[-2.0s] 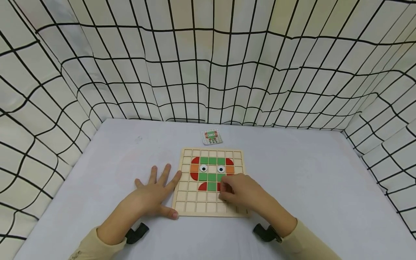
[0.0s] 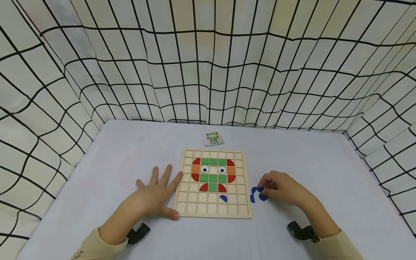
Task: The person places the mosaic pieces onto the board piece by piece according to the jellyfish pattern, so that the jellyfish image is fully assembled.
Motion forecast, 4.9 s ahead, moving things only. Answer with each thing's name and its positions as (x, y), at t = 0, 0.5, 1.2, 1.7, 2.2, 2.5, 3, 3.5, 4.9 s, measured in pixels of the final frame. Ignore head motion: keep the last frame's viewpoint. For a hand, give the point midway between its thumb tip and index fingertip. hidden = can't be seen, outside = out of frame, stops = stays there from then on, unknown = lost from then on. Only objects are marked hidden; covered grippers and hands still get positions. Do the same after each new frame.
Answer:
blue semicircle mosaic piece: (260, 189) (262, 189) (255, 179) (246, 186) (236, 200) (229, 205) (225, 207) (220, 208) hidden
right hand: (253, 189) (254, 188) (248, 177) (239, 185) (228, 199) (220, 202) (216, 204) (213, 203) (217, 205)

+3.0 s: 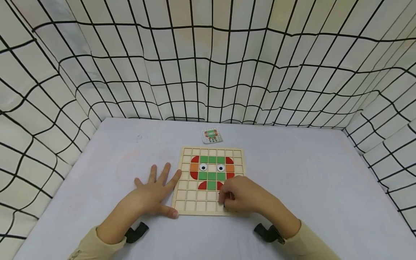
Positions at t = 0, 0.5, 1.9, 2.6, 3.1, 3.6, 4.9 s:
blue semicircle mosaic piece: (254, 187) (254, 187) (254, 187) (254, 187) (254, 187) (251, 188) (234, 179)
right hand: (215, 202) (212, 201) (216, 203) (239, 183) (247, 184) (246, 188) (223, 181)

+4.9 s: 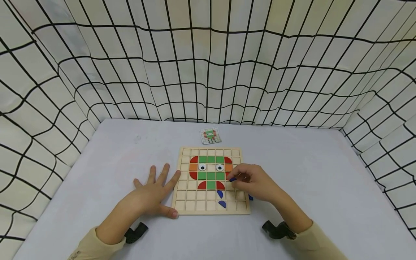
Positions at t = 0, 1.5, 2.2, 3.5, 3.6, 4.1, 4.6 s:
blue semicircle mosaic piece: (233, 179) (211, 194) stops
right hand: (222, 181) (203, 190) (201, 192) (208, 190) (214, 185) (239, 174) (251, 178)

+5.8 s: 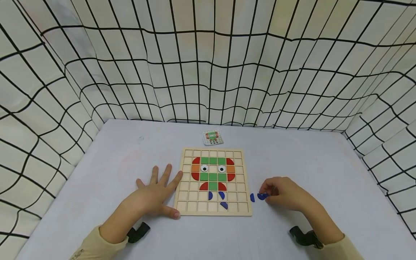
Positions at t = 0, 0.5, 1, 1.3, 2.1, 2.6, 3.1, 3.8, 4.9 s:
blue semicircle mosaic piece: (264, 195) (266, 194) (257, 188) (251, 181) (232, 186) (214, 203) (210, 209) stops
right hand: (255, 196) (257, 195) (246, 183) (241, 176) (222, 182) (205, 198) (204, 204) (202, 205) (231, 192)

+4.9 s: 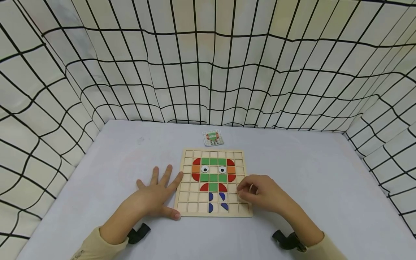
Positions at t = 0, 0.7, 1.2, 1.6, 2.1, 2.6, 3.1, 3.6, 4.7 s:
blue semicircle mosaic piece: (262, 198) (262, 198) (261, 198) (260, 195) (253, 187) (243, 184) (230, 186) (220, 187) (204, 196)
right hand: (231, 193) (248, 199) (250, 199) (251, 193) (243, 184) (234, 179) (222, 181) (212, 183) (194, 195)

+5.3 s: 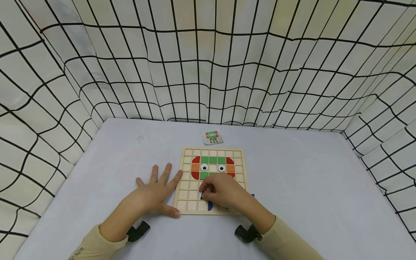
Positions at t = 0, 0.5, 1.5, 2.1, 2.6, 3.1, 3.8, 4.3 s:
right hand: (194, 194) (193, 195) (230, 182) (248, 184) (244, 194) (247, 196) (247, 202) (240, 192)

